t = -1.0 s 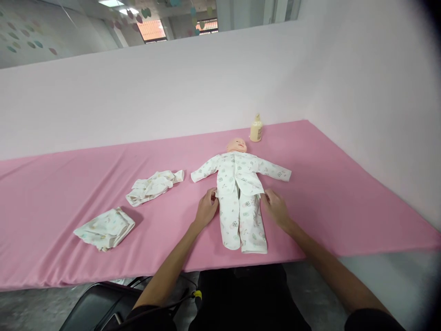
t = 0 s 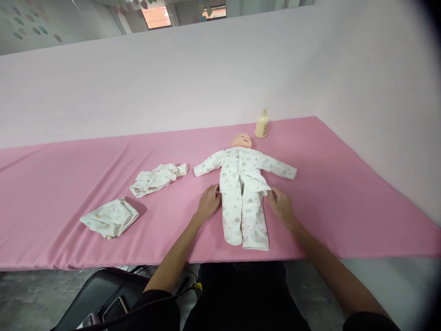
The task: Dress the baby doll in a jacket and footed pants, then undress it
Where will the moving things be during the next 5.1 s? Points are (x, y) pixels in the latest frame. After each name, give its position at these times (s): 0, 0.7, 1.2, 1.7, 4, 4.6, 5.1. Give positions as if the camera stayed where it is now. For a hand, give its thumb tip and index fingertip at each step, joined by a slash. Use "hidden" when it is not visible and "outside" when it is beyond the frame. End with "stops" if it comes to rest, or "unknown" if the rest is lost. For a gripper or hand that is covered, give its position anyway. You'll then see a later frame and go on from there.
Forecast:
left hand: (220, 193)/(223, 191) (220, 190)/(220, 188) (221, 188)/(220, 191) (215, 192)/(217, 187) (235, 159)/(237, 159) (239, 151)/(240, 153) (234, 150)/(237, 152)
right hand: (269, 190)/(272, 200) (268, 191)/(269, 201) (269, 192)/(271, 201) (265, 192)/(263, 190) (240, 151)/(241, 151) (243, 149)/(245, 152) (247, 148)/(248, 149)

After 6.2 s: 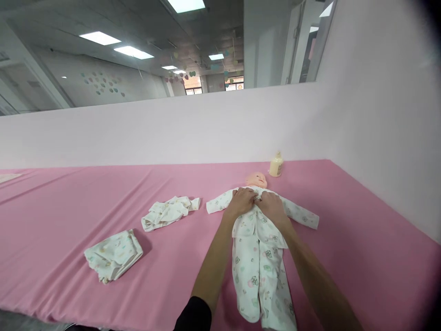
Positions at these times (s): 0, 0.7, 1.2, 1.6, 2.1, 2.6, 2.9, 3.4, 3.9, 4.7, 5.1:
white printed baby jacket: (256, 216) (258, 215) (257, 213) (254, 212) (252, 211) (252, 211) (255, 203) (257, 200) (257, 199) (283, 209) (291, 212)
right hand: (260, 200)/(262, 203) (263, 196)/(262, 201) (261, 199)/(265, 202) (260, 210)/(262, 214) (259, 212)/(257, 216) (259, 211)/(259, 215) (257, 211)/(260, 213) (262, 211)/(264, 213) (261, 211)/(266, 214) (314, 206)/(314, 208) (258, 199)/(257, 196)

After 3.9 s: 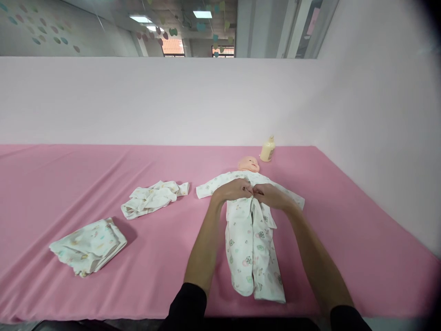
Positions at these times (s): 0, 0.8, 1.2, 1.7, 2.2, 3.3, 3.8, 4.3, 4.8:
white printed baby jacket: (251, 184) (274, 193) (281, 196) (274, 200) (270, 189) (223, 195) (218, 195) (219, 196) (222, 197)
left hand: (250, 195)/(249, 199) (217, 182)/(217, 180) (225, 180)/(223, 178) (218, 171)/(218, 177) (224, 170)/(219, 173) (204, 176)/(206, 181) (206, 174)/(208, 178) (201, 180)/(204, 185) (209, 176)/(209, 175)
right hand: (255, 195)/(259, 199) (302, 190)/(301, 192) (251, 184)/(250, 181) (250, 175)/(256, 179) (231, 182)/(228, 181) (237, 178)/(233, 168) (223, 182)/(220, 176) (223, 179)/(222, 171) (225, 176)/(225, 170)

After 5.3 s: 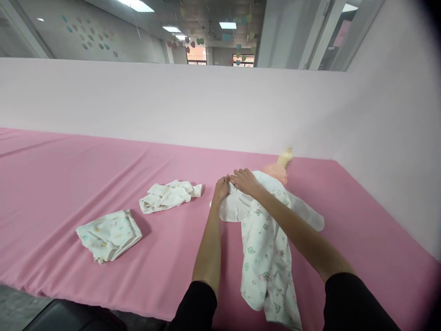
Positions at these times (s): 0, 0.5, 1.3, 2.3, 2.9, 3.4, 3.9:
white printed baby jacket: (234, 203) (234, 205) (235, 205) (294, 213) (297, 208) stops
left hand: (228, 175)/(230, 184) (227, 181)/(223, 189) (231, 176)/(234, 173) (226, 178)/(226, 180) (220, 182)/(221, 184) (252, 170)/(248, 170) (237, 176)/(235, 178)
right hand: (235, 182)/(233, 180) (237, 181)/(233, 180) (246, 184)/(247, 173) (317, 212)/(320, 220) (332, 214)/(334, 215) (332, 214)/(332, 212) (331, 212)/(330, 212)

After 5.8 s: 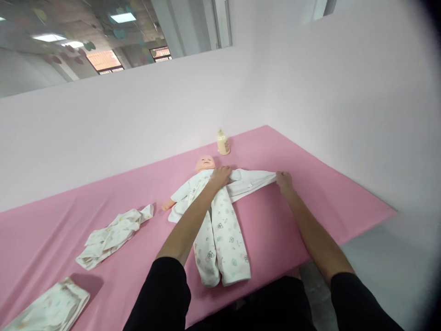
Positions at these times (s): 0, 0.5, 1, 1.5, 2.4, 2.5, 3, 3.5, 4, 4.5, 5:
white printed baby jacket: (245, 183) (241, 187) (241, 187) (245, 188) (248, 190) (250, 189) (252, 190) (251, 191) (249, 192) (252, 194) (247, 194)
left hand: (228, 178)/(230, 173) (230, 177)/(234, 171) (229, 177)/(234, 174) (236, 177)/(240, 174) (247, 177)/(249, 174) (249, 177)/(248, 174) (246, 179)/(246, 176) (243, 174)/(244, 170) (247, 176)/(245, 171) (250, 176)/(245, 172) (229, 180)/(227, 173)

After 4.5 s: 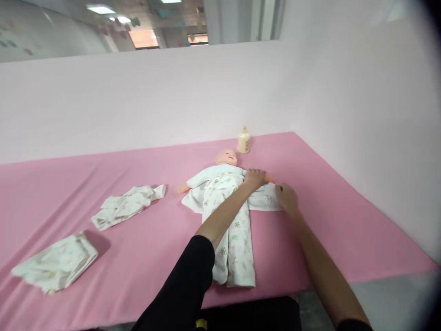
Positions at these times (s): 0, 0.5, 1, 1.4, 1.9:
white printed baby jacket: (264, 199) (260, 198) (273, 198) stops
left hand: (266, 181)/(261, 175) (245, 180)/(244, 172) (205, 186)/(208, 190) (209, 181)/(213, 186) (204, 199)/(206, 195)
right hand: (278, 185)/(276, 190) (273, 185)/(273, 186) (248, 184)/(247, 188) (242, 179)/(238, 180) (242, 187)/(239, 185)

